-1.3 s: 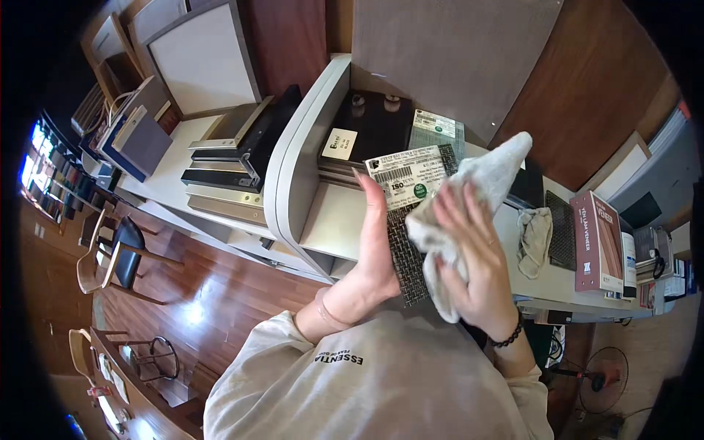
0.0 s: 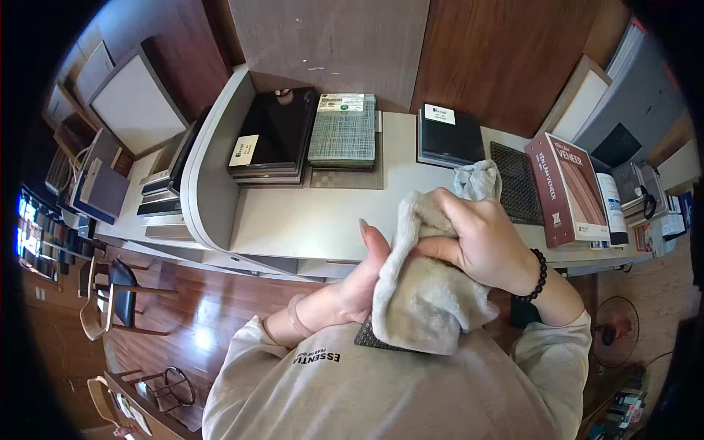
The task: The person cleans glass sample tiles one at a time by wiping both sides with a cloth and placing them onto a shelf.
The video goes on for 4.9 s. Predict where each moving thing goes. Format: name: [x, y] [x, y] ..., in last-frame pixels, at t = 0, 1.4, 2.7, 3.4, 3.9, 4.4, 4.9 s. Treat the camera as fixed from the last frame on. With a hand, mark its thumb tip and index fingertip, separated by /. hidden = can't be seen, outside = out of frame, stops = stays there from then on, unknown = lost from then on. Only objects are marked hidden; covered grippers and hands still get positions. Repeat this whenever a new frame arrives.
dark woven-mesh glass tile: [376, 333] [361, 217] [352, 156] [339, 127] stops
large white cloth: [427, 280] [394, 202] [427, 186] stops
left hand: [372, 230]/[444, 237] [368, 274]/[387, 262] [332, 167]/[345, 176] [335, 192]/[304, 162] [337, 187]/[306, 155] [338, 187]/[309, 155] [336, 190]/[314, 157]
right hand: [415, 250]/[420, 198] [393, 221]/[403, 163] [369, 197]/[351, 166] [355, 156]/[346, 132] [351, 159]/[343, 130] [353, 167]/[349, 127] [368, 156]/[371, 122]

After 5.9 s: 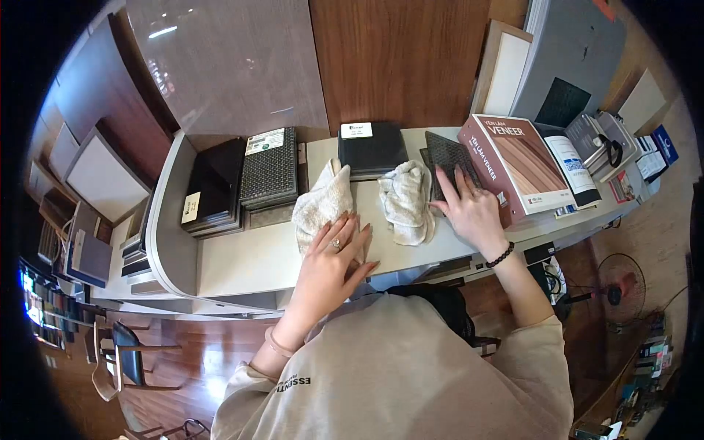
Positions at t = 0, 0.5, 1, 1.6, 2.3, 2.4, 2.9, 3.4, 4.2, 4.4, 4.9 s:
dark woven-mesh glass tile: [452, 164] [477, 149] [297, 315] [241, 280] [255, 267] [266, 288] [243, 336] [233, 307] [227, 263] [208, 265] [248, 267]
small off-white cloth: [407, 202] [407, 202] [407, 202] [395, 189] [263, 330] [263, 292] [246, 296] [280, 226] [306, 240] [263, 266] [270, 241]
left hand: [370, 264]/[367, 228] [376, 265]/[370, 226] [267, 249]/[330, 267] [208, 250]/[266, 248] [224, 267]/[270, 248] [227, 276]/[270, 252] [211, 332]/[227, 306] [208, 309]/[224, 287] [216, 292]/[194, 238] [204, 277]/[227, 224] [199, 241]/[246, 204]
right hand: [437, 201]/[439, 168] [503, 159]/[508, 149] [338, 245]/[321, 252] [389, 198]/[395, 173] [279, 356]/[252, 350] [283, 306]/[256, 296] [259, 320]/[237, 321] [280, 224]/[272, 198] [239, 268]/[247, 249] [214, 323]/[213, 289] [259, 263]/[234, 246]

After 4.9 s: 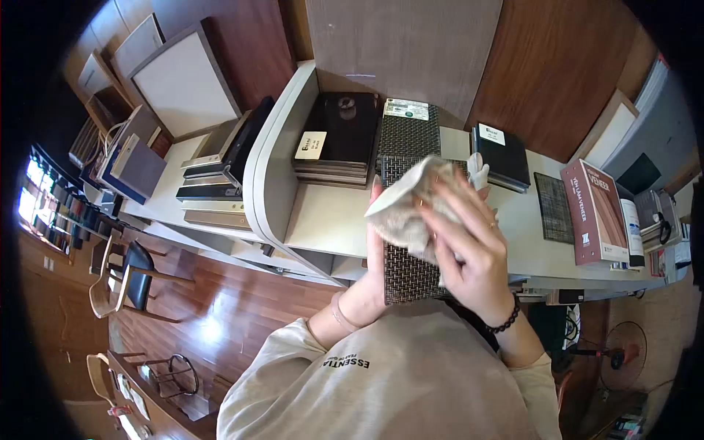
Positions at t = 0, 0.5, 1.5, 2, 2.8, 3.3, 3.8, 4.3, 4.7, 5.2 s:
dark woven-mesh glass tile: [420, 233] [420, 249] [362, 267] [402, 225] [462, 202] [461, 250] [442, 237] [401, 219] [421, 151] [413, 135]
large white cloth: [477, 173] [477, 173] [348, 179] [370, 268] [509, 224] [438, 197] [440, 309] [490, 221] stops
small off-white cloth: [416, 211] [477, 248] [527, 209] [527, 209] [527, 209] [527, 209] [527, 209] [527, 209] hidden hidden
left hand: [374, 187]/[430, 168] [362, 208]/[441, 191] [308, 210]/[365, 185] [382, 192]/[446, 204] [404, 193]/[420, 153] [379, 193]/[452, 168] [388, 186]/[449, 187] [345, 154]/[421, 167] [366, 164]/[404, 163] [344, 349]/[321, 340]
right hand: [432, 233]/[420, 208] [509, 243]/[501, 224] [357, 237]/[344, 189] [385, 317]/[362, 297] [520, 223]/[507, 209] [468, 232]/[438, 200] [464, 325]/[440, 323] [503, 209]/[513, 175] [467, 176]/[458, 163] [447, 141]/[450, 135]

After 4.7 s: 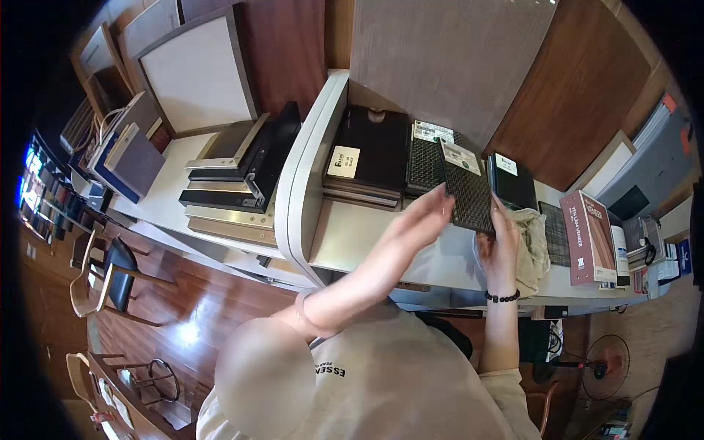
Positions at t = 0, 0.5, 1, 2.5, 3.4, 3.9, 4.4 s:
dark woven-mesh glass tile: [466, 185] [443, 162] [439, 159] stops
left hand: [438, 199]/[458, 197] [489, 376]/[496, 374] [483, 408]/[489, 407] [340, 439]/[338, 438] [613, 383]/[626, 372] [622, 376]/[633, 363] unknown
right hand: [495, 208]/[484, 193] [476, 172]/[475, 164] [454, 177]/[471, 157] [498, 202]/[494, 187] [558, 237]/[557, 226] [532, 225]/[526, 213] [418, 187]/[427, 157]

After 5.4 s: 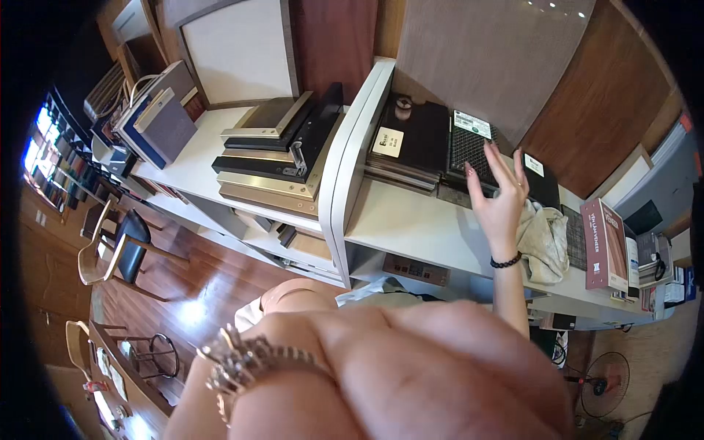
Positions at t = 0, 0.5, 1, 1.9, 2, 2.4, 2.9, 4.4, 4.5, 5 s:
translucent plaid glass tile: [575, 238] [575, 238] [576, 238] [577, 257] [576, 267] [588, 280] [460, 251] [485, 234] [489, 240] [543, 230]
large white cloth: [540, 242] [540, 242] [540, 242] [530, 225] [536, 225] [532, 239] stops
small off-white cloth: hidden hidden [548, 236] [548, 236] [548, 236] [548, 236] [548, 236] [462, 297] [498, 280] [576, 249]
left hand: outside outside [631, 321]/[644, 291] [540, 255]/[551, 234] [547, 259]/[558, 238] [571, 318]/[577, 304] [449, 216]/[496, 198] [470, 196]/[523, 201] [471, 201]/[524, 206] [520, 208]/[525, 196]
right hand: [478, 170]/[487, 150] [597, 257]/[602, 244] [569, 270]/[584, 247] [565, 293]/[583, 268] [567, 297]/[581, 277] [593, 307]/[598, 294] [550, 274]/[559, 249] [488, 320]/[479, 311] [502, 305]/[503, 280] [548, 276]/[565, 238]

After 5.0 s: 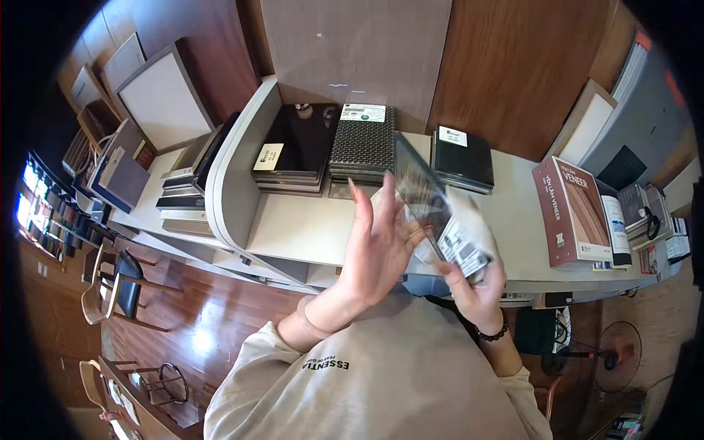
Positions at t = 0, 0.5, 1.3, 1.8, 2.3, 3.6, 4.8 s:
translucent plaid glass tile: [437, 209] [409, 212] [371, 240] [312, 205] [290, 223] [341, 205] [435, 203]
large white cloth: [412, 225] [412, 225] [412, 225] [412, 225] [427, 223] [323, 258] [499, 206]
small off-white cloth: [470, 225] [476, 271] [341, 158] [501, 195] [475, 225] [475, 225] hidden
left hand: [360, 191]/[401, 174] [337, 187]/[390, 142] [304, 190]/[379, 161] [238, 183]/[310, 139] [217, 196]/[298, 146] [284, 182]/[356, 156] [455, 281]/[363, 171]
right hand: [437, 265]/[458, 213] [495, 229]/[468, 218] [386, 196]/[362, 171] [501, 218]/[500, 191] [443, 241]/[439, 215] [344, 296]/[318, 250] [499, 178]/[488, 169]

